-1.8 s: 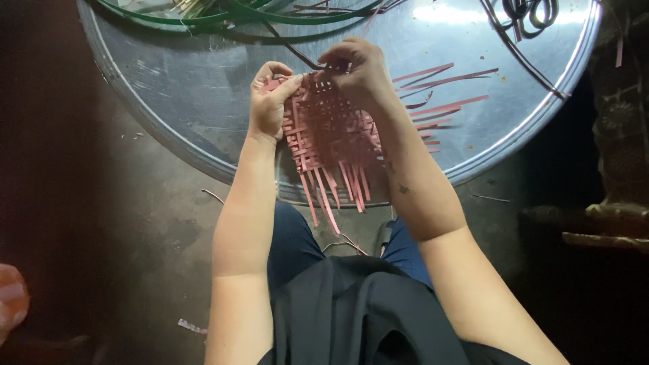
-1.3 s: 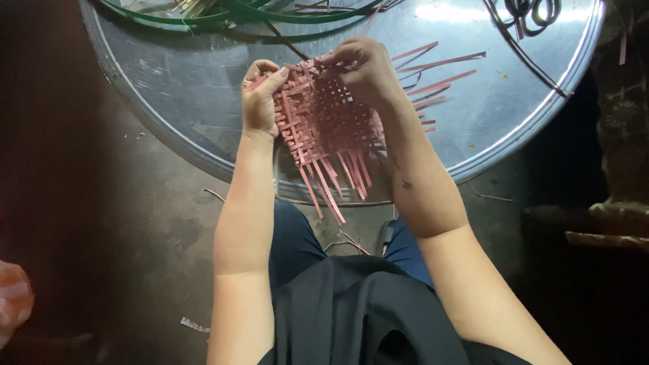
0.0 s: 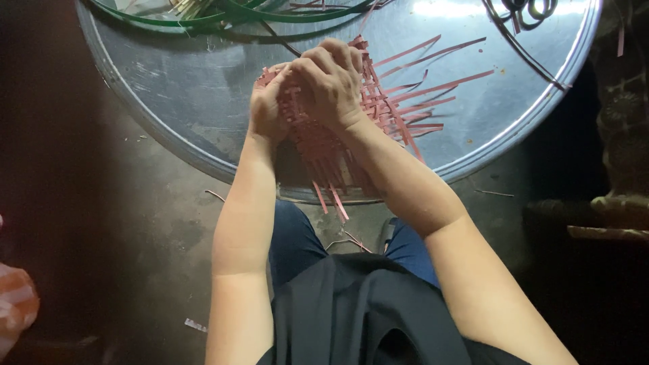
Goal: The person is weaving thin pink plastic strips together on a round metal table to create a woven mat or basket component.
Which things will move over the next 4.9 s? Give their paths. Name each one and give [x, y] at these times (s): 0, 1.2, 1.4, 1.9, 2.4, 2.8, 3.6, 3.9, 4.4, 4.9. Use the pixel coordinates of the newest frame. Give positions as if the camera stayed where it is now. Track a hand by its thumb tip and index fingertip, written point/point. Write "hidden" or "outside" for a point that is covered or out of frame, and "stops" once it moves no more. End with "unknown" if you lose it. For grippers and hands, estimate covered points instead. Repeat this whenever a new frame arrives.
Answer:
left hand: [287, 68]/[294, 70] [281, 68]/[287, 68] [277, 67]/[283, 69] [276, 71]/[286, 64] [279, 66]/[283, 66] [272, 69]/[279, 65] [271, 62]/[263, 44] [280, 62]/[262, 38] [321, 76]/[314, 72] [318, 80]/[313, 75]
right hand: [295, 72]/[295, 69] [341, 52]/[348, 59] [345, 67]/[342, 61] [361, 24]/[364, 14] [319, 66]/[322, 62] [342, 68]/[333, 67] [366, 37]/[363, 44] [347, 54]/[355, 63] [357, 53]/[360, 60] [359, 59]/[358, 65]

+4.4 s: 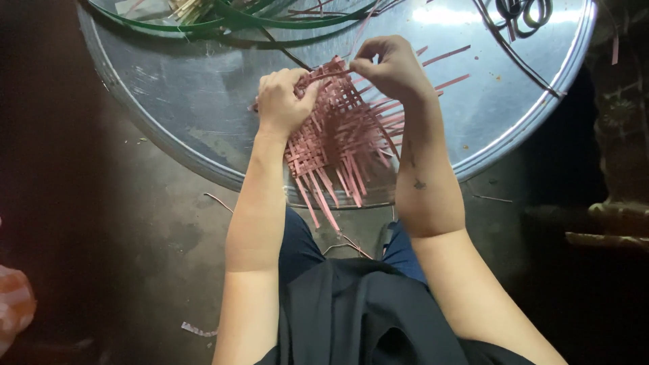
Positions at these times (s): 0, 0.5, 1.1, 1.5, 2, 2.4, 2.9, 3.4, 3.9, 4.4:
pink woven plastic mat: [331, 120] [328, 122] [326, 130] stops
left hand: [318, 83]/[311, 80] [315, 87]/[310, 83] [313, 89]/[313, 88] [312, 86]/[309, 91] [313, 85]/[314, 89] [322, 88]/[324, 83] [315, 89]/[321, 79] [317, 89]/[323, 81] stops
right hand: [353, 62]/[356, 69] [355, 68]/[354, 73] [339, 65]/[348, 78] [331, 75]/[338, 83] [338, 58]/[338, 61] [335, 61]/[344, 71] [335, 82]/[351, 93] [341, 84]/[347, 95] [344, 88]/[357, 93] [342, 84]/[346, 95]

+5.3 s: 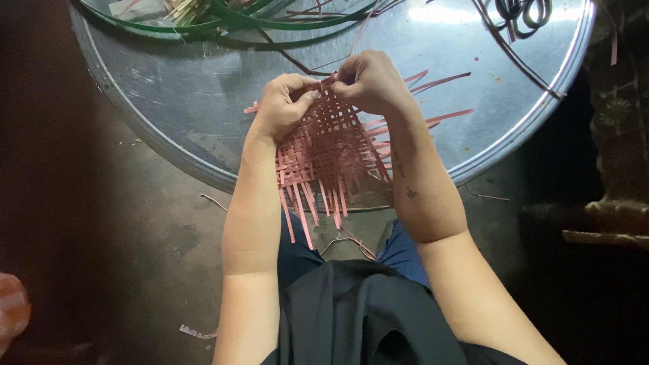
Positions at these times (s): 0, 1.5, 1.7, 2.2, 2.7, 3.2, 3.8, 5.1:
pink woven plastic mat: [323, 137] [322, 134] [322, 136] [321, 137] [321, 138] [323, 135] [324, 138] [314, 147]
left hand: [318, 93]/[322, 85] [308, 92]/[322, 91] [307, 93]/[323, 92] [308, 94]/[322, 95] [311, 96]/[321, 97] [310, 98]/[321, 86] [319, 96]/[312, 97] [251, 116]/[235, 113]
right hand: [340, 88]/[346, 98] [344, 68]/[344, 72] [346, 72]/[348, 75] [346, 73]/[349, 79] [345, 73]/[348, 81] [337, 77]/[341, 79] [335, 77]/[339, 92] [321, 87]/[319, 97]

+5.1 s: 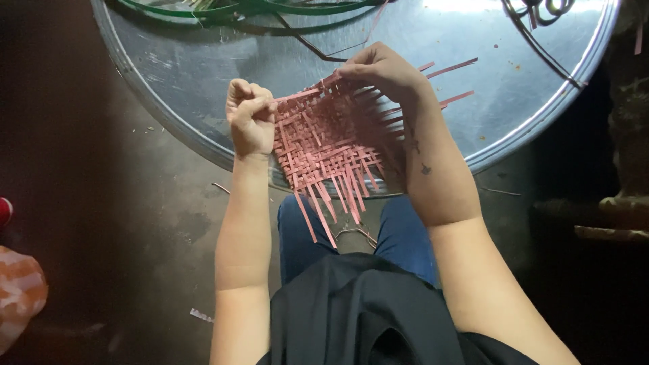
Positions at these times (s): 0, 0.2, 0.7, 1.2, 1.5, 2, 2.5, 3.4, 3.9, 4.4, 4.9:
pink woven plastic mat: [327, 133] [327, 133] [328, 132] [327, 135] [326, 136] [328, 135] [329, 133] [320, 113] [327, 119] [328, 116] [325, 113]
left hand: [265, 102]/[249, 98] [271, 106]/[268, 103] [303, 93]/[299, 97] [293, 106]/[286, 121] [288, 112]/[280, 125] [288, 113]/[276, 124] [288, 108]/[279, 122] [277, 93]/[288, 86] [300, 95]/[304, 85] [295, 93]/[298, 81] [289, 93]/[287, 81]
right hand: [335, 72]/[333, 83] [334, 82]/[338, 86] [332, 86]/[337, 83] [326, 88]/[342, 70] [327, 86]/[329, 75] [335, 89]/[328, 77] [326, 98]/[327, 90] [338, 66]/[334, 57] [303, 70]/[294, 56] [338, 50]/[336, 52] [345, 58]/[350, 67]

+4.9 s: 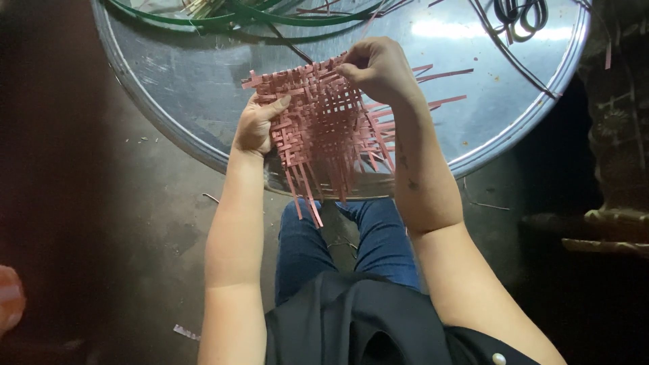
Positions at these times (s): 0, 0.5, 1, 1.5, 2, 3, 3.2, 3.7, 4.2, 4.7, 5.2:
pink woven plastic mat: [320, 118] [322, 118] [323, 119] [321, 119] [322, 121] [310, 132] [312, 138] [315, 142] [314, 147] [315, 145] [324, 137]
left hand: [286, 98]/[285, 87] [288, 102]/[287, 90] [289, 103]/[291, 90] [288, 104]/[291, 89] [289, 108]/[299, 85] [281, 106]/[278, 100] [286, 100]/[282, 108] [291, 118]/[298, 114] [290, 122]/[297, 120] [281, 123]/[287, 120] [294, 120]/[294, 100]
right hand: [340, 66]/[345, 75] [341, 67]/[347, 78] [342, 68]/[347, 77] [337, 66]/[342, 75] [331, 71]/[338, 75] [301, 87]/[306, 90] [305, 85]/[305, 89] [306, 94]/[314, 99] [301, 103]/[308, 108] [302, 103]/[305, 106] [317, 87]/[321, 94]

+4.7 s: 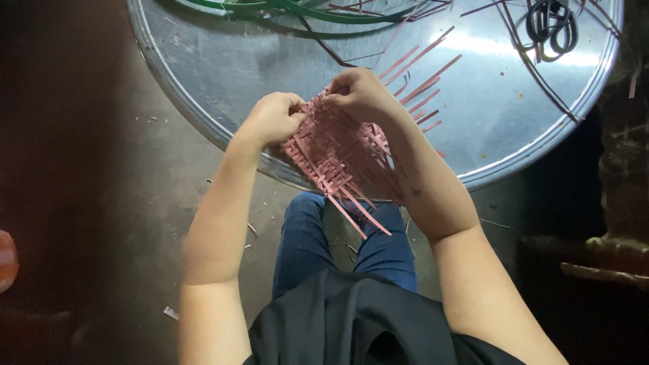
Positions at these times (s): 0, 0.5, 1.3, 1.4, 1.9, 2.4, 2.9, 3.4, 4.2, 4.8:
pink woven plastic mat: [334, 143] [345, 136] [344, 145] stops
left hand: [303, 117]/[309, 115] [316, 116]/[319, 96] [311, 104]/[311, 107] [318, 107]/[315, 109] [318, 109]/[314, 105] [323, 119]/[327, 101] [327, 123]/[321, 122] [318, 115]/[325, 118] [321, 114]/[325, 117] [316, 113]/[326, 115]
right hand: [326, 100]/[329, 103] [344, 85]/[347, 92] [331, 91]/[321, 91] [335, 104]/[320, 100] [331, 107]/[322, 110] [322, 102]/[326, 106] [313, 131]/[313, 131] [338, 111]/[333, 116] [336, 109]/[338, 113] [330, 95]/[331, 102]

